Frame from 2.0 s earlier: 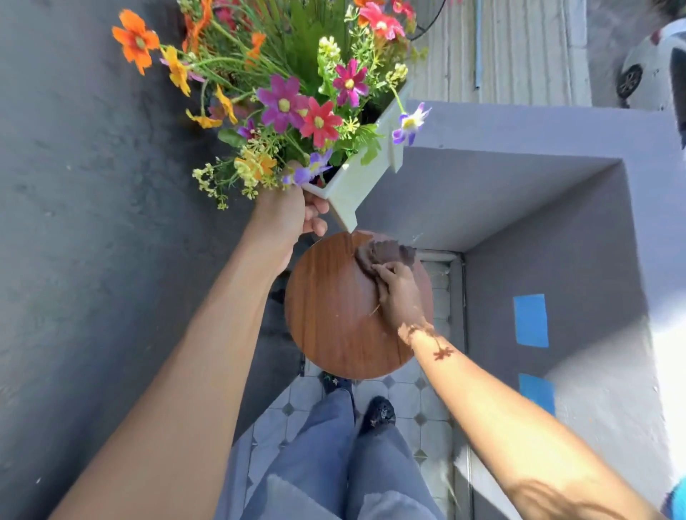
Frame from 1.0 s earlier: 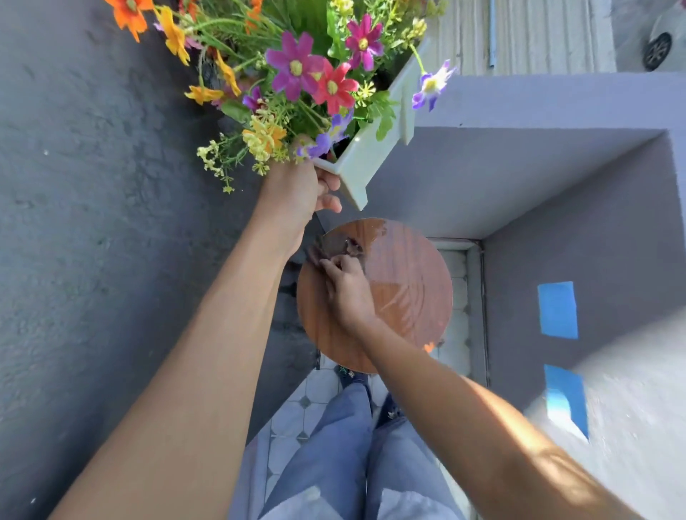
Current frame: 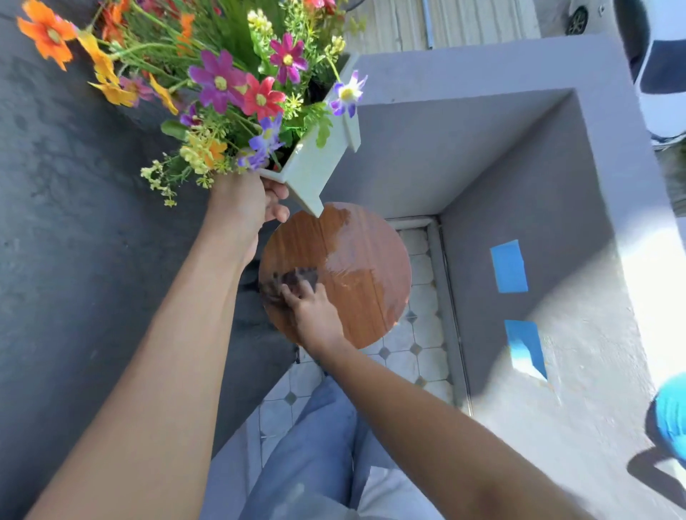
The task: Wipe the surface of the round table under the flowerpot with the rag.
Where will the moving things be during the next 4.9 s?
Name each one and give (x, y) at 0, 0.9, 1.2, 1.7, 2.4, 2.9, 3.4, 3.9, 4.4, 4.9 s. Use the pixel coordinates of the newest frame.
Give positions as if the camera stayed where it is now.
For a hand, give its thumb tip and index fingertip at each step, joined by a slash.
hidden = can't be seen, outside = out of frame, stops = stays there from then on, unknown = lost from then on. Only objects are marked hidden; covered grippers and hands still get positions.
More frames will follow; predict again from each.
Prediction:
white flowerpot with colorful flowers: (241, 91) (256, 95) (247, 89) (259, 92) (253, 92) (245, 84) (238, 84) (250, 91) (271, 111) (270, 102)
brown rag: (292, 285) (306, 318) (391, 288) (333, 322) (345, 254) (376, 259) (332, 293) (265, 260) (369, 225) (343, 297)
left hand: (253, 178)/(277, 169) (265, 188)/(287, 174) (262, 179)/(286, 167) (268, 178)/(290, 171) (256, 170)/(278, 165) (252, 167)/(276, 159) (246, 163)/(269, 157) (251, 159)/(270, 158) (263, 164)/(285, 165) (267, 180)/(292, 170)
right hand: (303, 308)/(286, 280) (317, 345)/(305, 321) (401, 303)/(404, 281) (345, 344)/(332, 325) (338, 285)/(344, 262) (389, 283)/(387, 263) (344, 315)/(341, 295) (265, 290)/(258, 275) (365, 248)/(368, 230) (356, 320)/(350, 300)

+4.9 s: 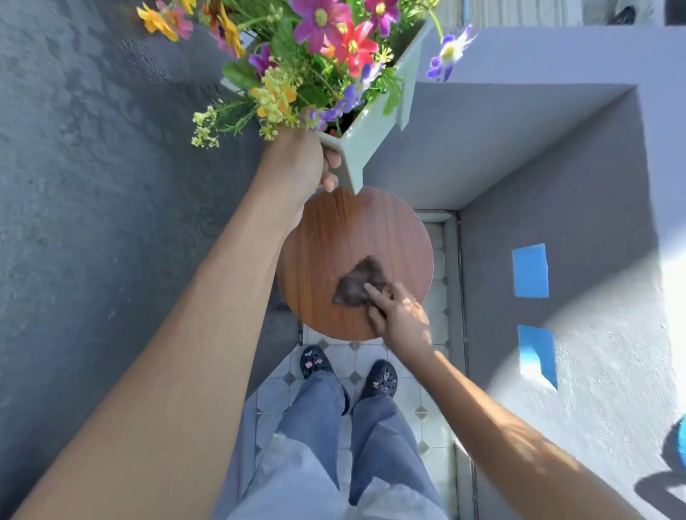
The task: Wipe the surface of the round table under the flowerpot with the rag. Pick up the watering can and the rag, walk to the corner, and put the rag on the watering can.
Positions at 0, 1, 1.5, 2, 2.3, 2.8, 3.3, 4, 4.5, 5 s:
white flowerpot with colorful flowers: (319, 59) (342, 221) (343, 229) (350, 226) (350, 226) (350, 226) (350, 226) (350, 226) hidden hidden
brown rag: (360, 283) (466, 333) (482, 377) (647, 473) outside outside outside (523, 366) (458, 339) (440, 329)
blue watering can: (682, 442) (682, 442) (682, 442) (682, 442) (682, 442) outside outside (443, 312) (412, 306) (418, 306)
left hand: (303, 148)/(333, 138) (391, 309)/(367, 310) (413, 304)/(389, 295) (537, 406)/(469, 346) outside outside outside (474, 327)/(460, 342) (422, 313)/(417, 323) (430, 303)/(427, 314)
right hand: (372, 308)/(368, 287) (480, 349)/(465, 337) (497, 388)/(478, 382) (676, 505)/(647, 465) outside outside outside (542, 376)/(527, 359) (465, 346)/(462, 339) (450, 329)/(442, 327)

